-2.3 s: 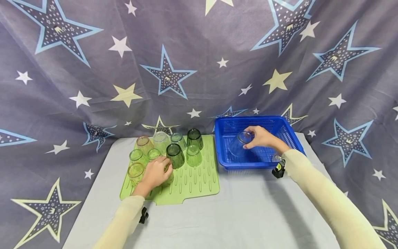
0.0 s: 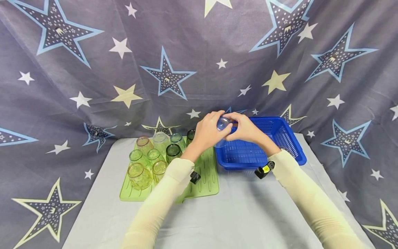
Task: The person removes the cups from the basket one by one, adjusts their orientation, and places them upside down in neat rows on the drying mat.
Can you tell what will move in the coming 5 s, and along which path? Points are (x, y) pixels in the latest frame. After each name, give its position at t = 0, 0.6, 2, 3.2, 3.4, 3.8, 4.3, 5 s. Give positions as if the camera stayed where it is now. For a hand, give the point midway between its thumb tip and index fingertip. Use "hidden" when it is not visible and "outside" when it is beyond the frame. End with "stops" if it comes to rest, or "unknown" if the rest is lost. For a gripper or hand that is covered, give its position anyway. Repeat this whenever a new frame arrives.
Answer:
pale blue glass cup: (222, 132) (220, 133) (210, 133) (191, 145) (189, 149) (187, 157) (186, 164) (186, 170)
left hand: (222, 118) (221, 120) (209, 122) (189, 135) (188, 138) (188, 145) (188, 153) (187, 160)
right hand: (218, 127) (216, 128) (217, 122) (251, 130) (252, 135) (255, 142) (256, 144) (259, 148)

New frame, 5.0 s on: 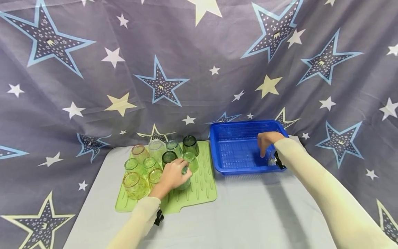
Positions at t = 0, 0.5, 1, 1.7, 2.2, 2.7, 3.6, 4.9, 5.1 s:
clear amber-tinted glass cup: (274, 159) (274, 159) (274, 159) (274, 159) hidden hidden (265, 158) stops
right hand: (256, 152) (259, 154) (263, 157) (265, 158) (267, 159) unknown

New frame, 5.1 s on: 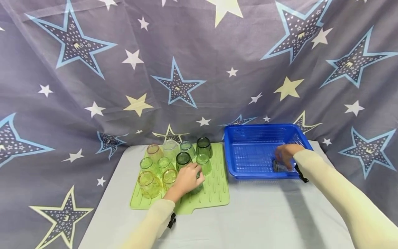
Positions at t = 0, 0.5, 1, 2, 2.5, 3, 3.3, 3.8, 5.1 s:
clear amber-tinted glass cup: (280, 165) (281, 164) (281, 164) (283, 157) (284, 148) (283, 140) (283, 135) (277, 132) (252, 136)
left hand: (197, 172) (196, 172) (197, 173) (197, 172) (197, 172) (197, 172) (197, 172) (199, 172) (217, 133)
right hand: (279, 165) (279, 165) (280, 166) (279, 155) (279, 146) (279, 139) (280, 134) (275, 131) (249, 136)

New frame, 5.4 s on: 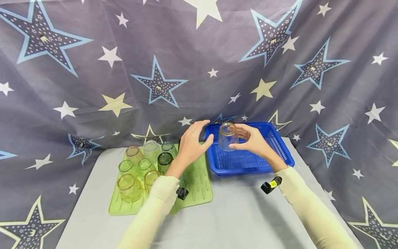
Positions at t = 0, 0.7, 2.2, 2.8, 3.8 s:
clear amber-tinted glass cup: (228, 137) (222, 143) (214, 146) (205, 151) (196, 173)
left hand: (207, 128) (225, 130) (214, 133) (202, 141) (198, 163)

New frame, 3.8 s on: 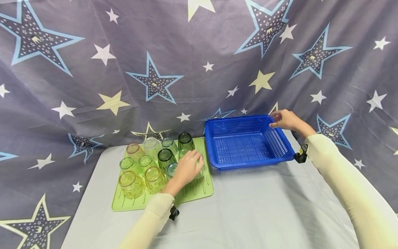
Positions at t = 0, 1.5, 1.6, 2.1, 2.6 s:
clear amber-tinted glass cup: (196, 167) (196, 175) stops
left hand: (197, 157) (200, 168) stops
right hand: (264, 121) (278, 140) stops

